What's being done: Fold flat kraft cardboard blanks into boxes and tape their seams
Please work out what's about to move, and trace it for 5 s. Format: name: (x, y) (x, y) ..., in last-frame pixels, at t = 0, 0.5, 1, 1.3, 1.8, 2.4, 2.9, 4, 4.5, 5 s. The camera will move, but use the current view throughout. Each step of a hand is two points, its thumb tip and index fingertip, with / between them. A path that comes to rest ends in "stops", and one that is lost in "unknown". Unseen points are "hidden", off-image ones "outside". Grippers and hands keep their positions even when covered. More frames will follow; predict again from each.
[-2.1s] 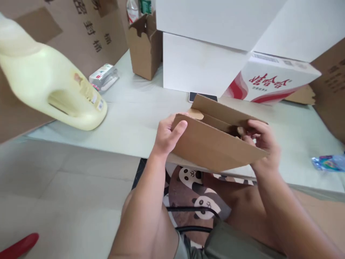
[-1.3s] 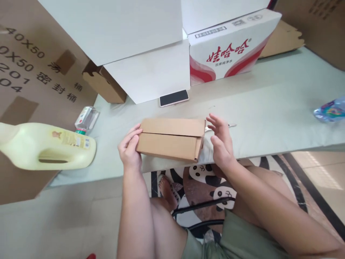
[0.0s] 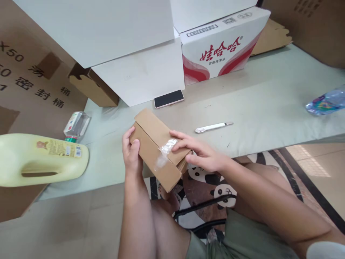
small kraft cardboard box: (161, 149) (163, 148) (165, 145) (165, 146) (165, 144) (165, 143) (164, 143) (151, 150) (161, 144) (166, 133)
white utility knife: (212, 127) (207, 131) (204, 152) (200, 182) (196, 178) (198, 168) (201, 166) (208, 126) (217, 133) (217, 133)
left hand: (137, 138)/(132, 128) (138, 139)/(134, 129) (140, 137)/(139, 127) (141, 137)/(140, 128) (139, 136)/(138, 129) (140, 134)/(139, 130) (139, 135)/(137, 132) (119, 138)/(123, 134) (121, 140)/(131, 141) (133, 138)/(134, 142)
right hand: (184, 155)/(172, 148) (209, 131)/(206, 130) unknown

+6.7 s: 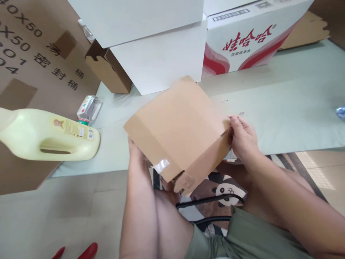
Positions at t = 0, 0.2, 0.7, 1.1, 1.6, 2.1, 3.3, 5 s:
small kraft cardboard box: (179, 135) (171, 128) (241, 87) outside (299, 45) stops
small kraft cardboard box: (109, 68) (109, 68) (109, 68) (109, 68) (109, 68) (109, 68) (181, 136) (162, 147)
left hand: (143, 128)/(144, 130) (131, 126)/(137, 125) (117, 133)/(129, 129) (121, 129)/(135, 126) (124, 126)/(139, 123) (106, 139)/(114, 136) (91, 144)/(104, 134) unknown
right hand: (229, 118)/(223, 119) (219, 123)/(225, 110) (286, 107)/(288, 113) outside (272, 92)/(274, 89) (186, 101)/(186, 99) unknown

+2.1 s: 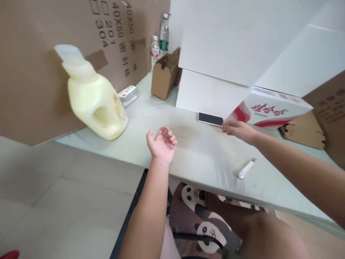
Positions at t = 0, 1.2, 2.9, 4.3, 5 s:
small kraft cardboard box: (165, 74) (205, 154) (190, 157) (207, 149) (199, 151)
left hand: (152, 129)/(165, 130) (150, 128)/(159, 124) unknown

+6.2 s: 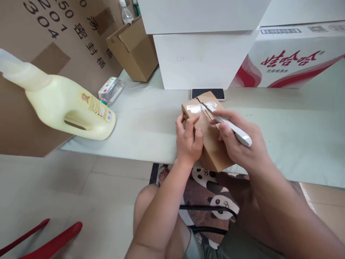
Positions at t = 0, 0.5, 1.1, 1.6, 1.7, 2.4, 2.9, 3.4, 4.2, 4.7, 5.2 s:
small kraft cardboard box: (209, 129) (211, 130) (220, 128) (208, 118) (220, 119) (246, 117) (245, 121) (226, 136) (288, 128) outside outside
white utility knife: (226, 124) (226, 124) (234, 123) (237, 123) (231, 125) stops
left hand: (201, 129)/(198, 116) (200, 129)/(198, 117) (194, 127)/(192, 116) (180, 121)/(176, 116) (174, 119)/(176, 119) (193, 133)/(180, 115) (177, 123)/(174, 118) unknown

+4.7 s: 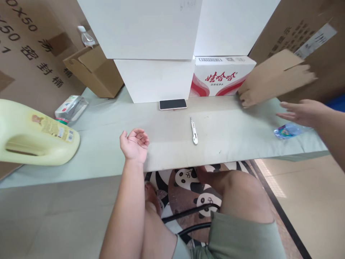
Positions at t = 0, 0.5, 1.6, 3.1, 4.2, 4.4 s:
small kraft cardboard box: (275, 78) (243, 81) stops
small kraft cardboard box: (94, 71) (94, 71) (97, 73) (118, 122) (175, 137) (176, 139)
left hand: (124, 130)/(140, 133) (113, 135)/(130, 136) (88, 138)/(96, 152) (61, 161)/(70, 156) (137, 125)/(144, 129) (141, 126)/(139, 131)
right hand: (273, 103)/(277, 97) (225, 121)/(228, 116) (91, 92)/(89, 86) (127, 128)/(134, 133) (194, 139)/(209, 118) (192, 142)/(201, 122)

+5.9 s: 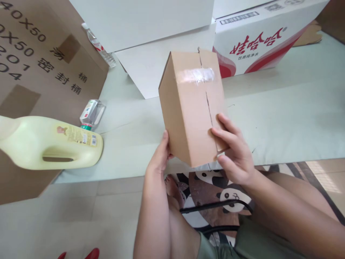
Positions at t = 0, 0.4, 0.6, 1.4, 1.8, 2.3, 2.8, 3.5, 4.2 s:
small kraft cardboard box: (194, 106) (201, 120) (201, 123) (186, 150) (192, 153) (196, 150) (201, 155) (197, 152) (195, 148)
white utility knife: hidden hidden hidden (215, 123) (216, 126) (233, 132) (216, 152) (219, 159) (202, 166)
right hand: (217, 156)/(212, 129) (233, 139)/(221, 129) (227, 131)/(216, 125) (214, 134)/(212, 127) (221, 135)/(216, 129) (240, 186)/(225, 123) (209, 154)/(200, 148) (208, 166)/(205, 166) (203, 173)/(196, 173)

